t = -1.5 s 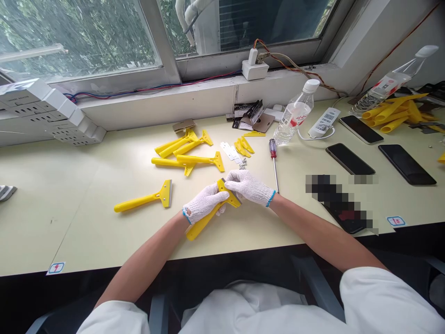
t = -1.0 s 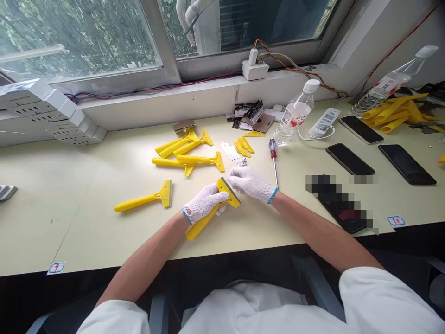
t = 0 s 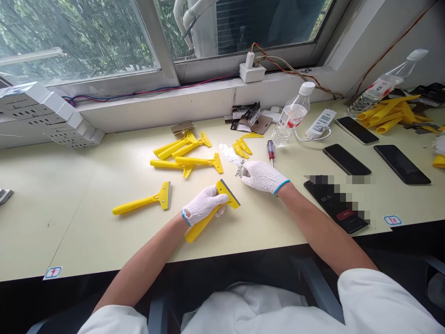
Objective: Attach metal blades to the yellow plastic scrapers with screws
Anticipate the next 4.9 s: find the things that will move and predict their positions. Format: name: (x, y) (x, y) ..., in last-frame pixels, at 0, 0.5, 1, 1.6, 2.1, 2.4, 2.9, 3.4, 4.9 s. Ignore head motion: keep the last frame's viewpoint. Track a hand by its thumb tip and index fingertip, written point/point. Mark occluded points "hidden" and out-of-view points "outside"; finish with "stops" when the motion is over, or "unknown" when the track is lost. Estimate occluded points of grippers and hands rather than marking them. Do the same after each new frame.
left hand: (231, 197)/(229, 203) (231, 198)/(229, 205) (231, 198)/(227, 205) (235, 202)/(229, 207) (230, 206)/(228, 210) (230, 207)/(229, 211) (230, 207)/(230, 213) (232, 206)/(229, 213) (231, 205)/(229, 209)
right hand: (244, 177)/(246, 178) (241, 179)/(242, 179) (245, 177)/(247, 181) (227, 190)/(229, 192) (229, 194)/(228, 191) (229, 197)/(225, 191) (230, 196)/(225, 192) (230, 196)/(223, 192) (228, 192)/(228, 195)

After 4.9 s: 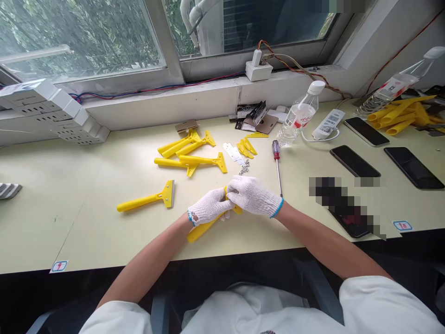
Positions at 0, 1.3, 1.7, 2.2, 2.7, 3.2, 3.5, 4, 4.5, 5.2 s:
yellow plastic scraper with metal blade: (216, 214) (216, 214) (216, 215) (217, 215) (217, 214) (217, 214) (217, 213) (216, 214) (221, 199) (224, 195)
left hand: (235, 205)/(232, 209) (234, 204)/(232, 208) (236, 203)/(232, 207) (235, 203)/(232, 207) (233, 205)/(233, 210) (235, 204)/(234, 207) (235, 204)/(234, 207) (234, 204)/(235, 206) (224, 203)/(227, 181) (221, 198)/(229, 185)
right hand: (231, 192)/(232, 195) (232, 191)/(231, 195) (231, 192)/(232, 195) (231, 192)/(232, 194) (232, 191)/(229, 186) (236, 195)/(239, 197) (236, 197)/(238, 198) (228, 194)/(233, 193) (229, 187)/(239, 187) (231, 179)/(239, 184)

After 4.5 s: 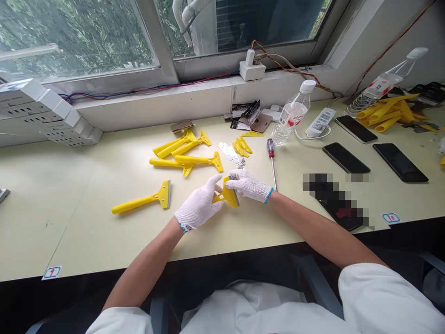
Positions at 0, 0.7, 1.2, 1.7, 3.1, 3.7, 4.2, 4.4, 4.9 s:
yellow plastic scraper with metal blade: (218, 198) (220, 194) (209, 184) (210, 199) stops
left hand: (220, 202)/(223, 180) (217, 197)/(226, 185) (214, 189)/(218, 183) (222, 190)/(222, 191) (221, 197)/(219, 204) (221, 198)/(227, 197) (225, 196)/(228, 197) (227, 194)/(227, 197) (223, 189)/(224, 192)
right hand: (225, 186)/(235, 185) (227, 178)/(235, 183) (247, 159)/(247, 162) (243, 169)/(244, 170) (227, 188)/(234, 184) (231, 186)/(233, 186) (229, 187)/(235, 179) (251, 157)/(258, 154) (268, 148)/(267, 139)

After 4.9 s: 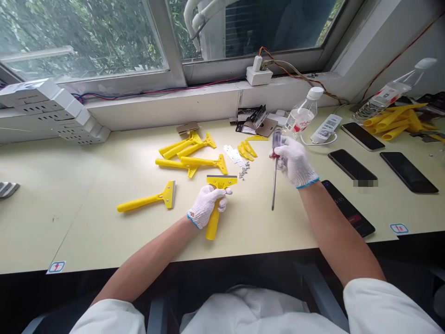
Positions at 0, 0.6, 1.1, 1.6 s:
right hand: (274, 151)/(274, 143) (293, 150)/(303, 146) (287, 159)/(300, 154) (252, 171)/(253, 150)

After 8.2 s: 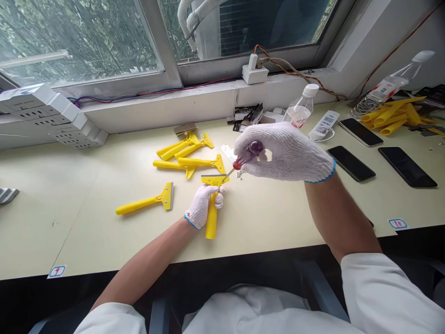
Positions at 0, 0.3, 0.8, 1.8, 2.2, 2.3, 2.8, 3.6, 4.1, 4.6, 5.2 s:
yellow plastic scraper with metal blade: (213, 202) (213, 201) (209, 201) (215, 203) (218, 208) (218, 208) (217, 197) (220, 186) (216, 193) (219, 194) (219, 200)
screwdriver with purple and red handle: (238, 163) (257, 131) (267, 167) (262, 163) stops
left hand: (221, 188)/(221, 188) (205, 173)/(223, 181) (217, 181)/(213, 188) (224, 190)/(225, 194) (230, 197)/(230, 201) (230, 199)/(231, 202) (225, 198)/(218, 175) (219, 198)/(227, 184) (223, 189)/(218, 175) (225, 192)/(222, 177) (230, 195)/(226, 182)
right hand: (240, 164)/(240, 158) (247, 137)/(242, 146) (264, 166)/(267, 164) (234, 177)/(233, 179) (231, 189)/(232, 189) (231, 191)/(232, 187) (232, 186)/(236, 187) (237, 171)/(234, 178) (246, 171)/(246, 171) (247, 171)/(243, 173) (234, 182)/(228, 181)

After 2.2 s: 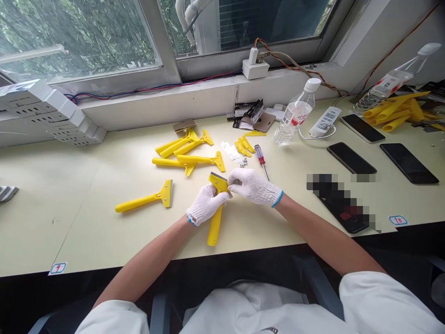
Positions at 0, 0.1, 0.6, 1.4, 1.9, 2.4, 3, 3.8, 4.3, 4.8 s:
yellow plastic scraper with metal blade: (218, 205) (217, 205) (216, 194) (219, 183) (215, 190) (218, 191) (219, 198) stops
left hand: (229, 195)/(229, 198) (229, 196)/(231, 199) (225, 196)/(217, 172) (218, 195)/(227, 181) (222, 187)/(218, 173) (224, 189)/(221, 175) (230, 193)/(225, 179) (232, 192)/(226, 180) stops
right hand: (230, 186)/(231, 187) (231, 188)/(231, 184) (231, 184)/(235, 184) (236, 168)/(233, 175) (246, 168)/(245, 168) (246, 169)/(242, 170) (233, 180)/(228, 179) (232, 177)/(229, 174) (232, 177)/(229, 174) (230, 180)/(234, 169)

